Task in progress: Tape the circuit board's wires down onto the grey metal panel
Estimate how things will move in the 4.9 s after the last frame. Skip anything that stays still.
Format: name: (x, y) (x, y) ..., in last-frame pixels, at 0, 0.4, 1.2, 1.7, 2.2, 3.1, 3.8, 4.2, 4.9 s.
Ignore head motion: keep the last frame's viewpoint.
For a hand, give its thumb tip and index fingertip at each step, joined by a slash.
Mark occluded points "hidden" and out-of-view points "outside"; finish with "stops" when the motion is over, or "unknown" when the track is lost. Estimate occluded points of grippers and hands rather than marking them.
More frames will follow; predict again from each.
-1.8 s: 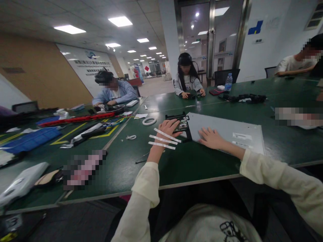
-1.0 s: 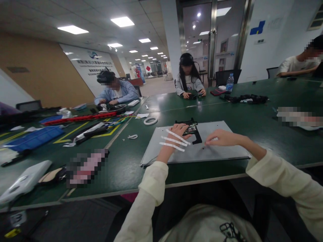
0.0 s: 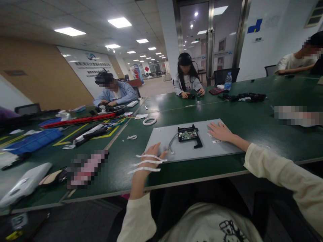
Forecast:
white tape strip: (151, 157) (147, 169) (144, 166) (143, 161) (162, 153) (174, 131) (187, 127) (190, 127) (195, 130)
white tape strip: (147, 162) (144, 176) (142, 173) (142, 172) (162, 163) (175, 137) (171, 132) (175, 133) (180, 135)
white tape strip: (144, 169) (141, 185) (142, 181) (143, 180) (160, 172) (175, 143) (170, 138) (175, 138) (178, 139)
left hand: (165, 152)/(160, 144) (160, 161)/(157, 153) (156, 157)/(153, 153) (154, 152)/(153, 150) (174, 151)/(171, 142) (181, 127)/(182, 129) (179, 119)/(182, 123) (181, 120)/(179, 114) (191, 131)/(191, 130)
right hand: (209, 131)/(208, 126) (207, 133)/(206, 126) (193, 142)/(188, 124) (191, 142)/(188, 125) (191, 140)/(188, 124) (188, 133)/(191, 139) (196, 128)/(197, 134) (197, 129)/(198, 134) (198, 131)/(200, 137)

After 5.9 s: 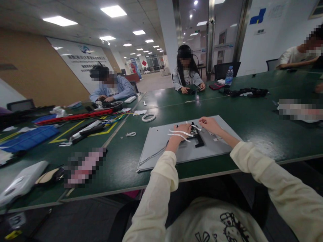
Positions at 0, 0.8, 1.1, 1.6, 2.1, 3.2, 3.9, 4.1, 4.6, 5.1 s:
white tape strip: (181, 132) (181, 133) (178, 132) (180, 132) (198, 123) (200, 137) (202, 138) (197, 140) hidden hidden
white tape strip: (179, 136) (179, 137) (178, 138) (178, 137) (174, 137) (182, 151) (179, 151) stops
left hand: (191, 128)/(192, 126) (190, 127)/(190, 122) (186, 122)/(187, 117) (183, 123)/(184, 118) (186, 117)/(190, 126) (195, 140)/(195, 137) (189, 142)/(190, 141) (190, 142)/(191, 140) (190, 137)/(189, 137) (188, 136)/(188, 135)
right hand: (200, 123)/(199, 124) (199, 125)/(197, 125) (191, 127)/(193, 132) (191, 127)/(195, 131) (203, 118)/(207, 125) (201, 135)/(208, 136) (205, 128)/(209, 132) (195, 135)/(199, 141) (193, 150)/(192, 155) (192, 156)/(194, 162)

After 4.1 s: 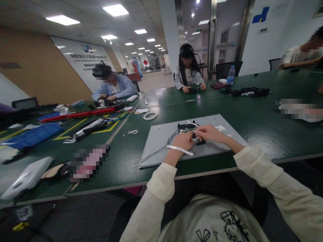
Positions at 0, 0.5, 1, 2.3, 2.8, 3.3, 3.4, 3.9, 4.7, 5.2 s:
white tape strip: (180, 149) (180, 150) (179, 149) (183, 134) (174, 138) stops
left hand: (191, 140)/(192, 138) (190, 136)/(190, 135) (189, 134)/(188, 133) (176, 123)/(178, 126) (172, 129)/(170, 133) (174, 131)/(171, 136) (174, 132)/(172, 136) (174, 132)/(172, 136) (175, 133)/(172, 135) (173, 133)/(169, 133)
right hand: (196, 133)/(200, 139) (194, 148)/(193, 152) (193, 153)/(195, 159) (189, 140)/(188, 146) (178, 145)/(177, 150) (177, 148)/(178, 153) (177, 148)/(179, 153) (175, 147)/(179, 153) (172, 153)/(172, 148) (173, 154)/(173, 149)

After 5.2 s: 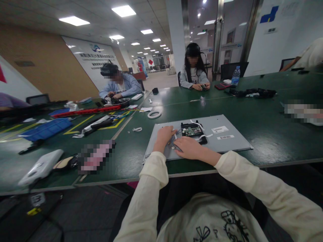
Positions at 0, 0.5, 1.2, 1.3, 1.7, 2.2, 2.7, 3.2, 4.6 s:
grey metal panel: (195, 138) (195, 138) (195, 138) (195, 138) (195, 138) (195, 138) (198, 131) (220, 125) (253, 124)
circuit board in black bracket with wires: (192, 130) (192, 130) (192, 130) (192, 130) (192, 130) (192, 130) (194, 125) (212, 117) (248, 117)
white tape strip: (198, 124) (198, 124) (198, 124) (198, 124) (198, 124) (198, 124) (201, 120) (220, 114) (255, 112)
white tape strip: (204, 136) (204, 136) (204, 136) (204, 136) (204, 136) (204, 136) (205, 131) (218, 125) (263, 120)
white tape strip: (176, 136) (175, 135) (175, 135) (174, 135) (174, 134) (174, 134) (178, 126) (199, 113) hidden
left hand: (176, 131)/(172, 131) (174, 128)/(170, 130) (170, 128)/(169, 130) (170, 128)/(169, 131) (170, 129)/(169, 131) (169, 128)/(169, 132) (164, 122)/(164, 125) (169, 124)/(169, 128) (173, 127)/(172, 131)
right hand: (175, 151)/(176, 147) (175, 151)/(175, 147) (176, 149)/(176, 148) (176, 149)/(177, 149) (173, 158)/(169, 146) (174, 165)/(167, 152) (173, 146)/(169, 140) (186, 123)/(186, 118) (218, 114)/(219, 111)

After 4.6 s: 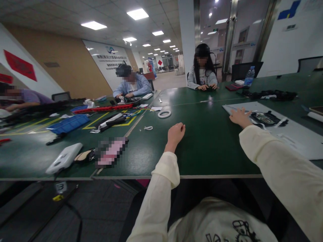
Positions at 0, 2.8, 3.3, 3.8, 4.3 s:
grey metal panel: (270, 127) (279, 125) stops
circuit board in black bracket with wires: (264, 119) (267, 112) (263, 111) (260, 94) (205, 127)
white tape strip: (273, 114) hidden (274, 108) (279, 97) (213, 118)
white tape strip: (281, 123) hidden hidden hidden (266, 122)
left hand: (184, 126)/(183, 130) (188, 128)/(186, 132) (188, 128)/(186, 132) (189, 129)/(186, 133) (179, 120)/(179, 121)
right hand: (231, 115)/(232, 112) (268, 109)/(279, 105) (267, 111)/(276, 109) (269, 100)/(272, 99) (213, 125)/(214, 121)

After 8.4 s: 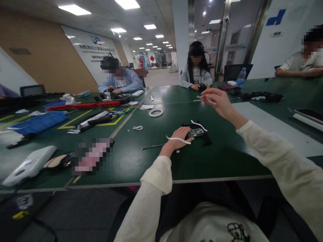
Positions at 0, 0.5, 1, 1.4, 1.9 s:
white tape strip: (201, 97) (177, 152) (174, 150) stops
right hand: (207, 95)/(202, 95) (170, 147)/(165, 147) (176, 141)/(169, 138) (221, 114)/(224, 110) (226, 119)/(227, 118)

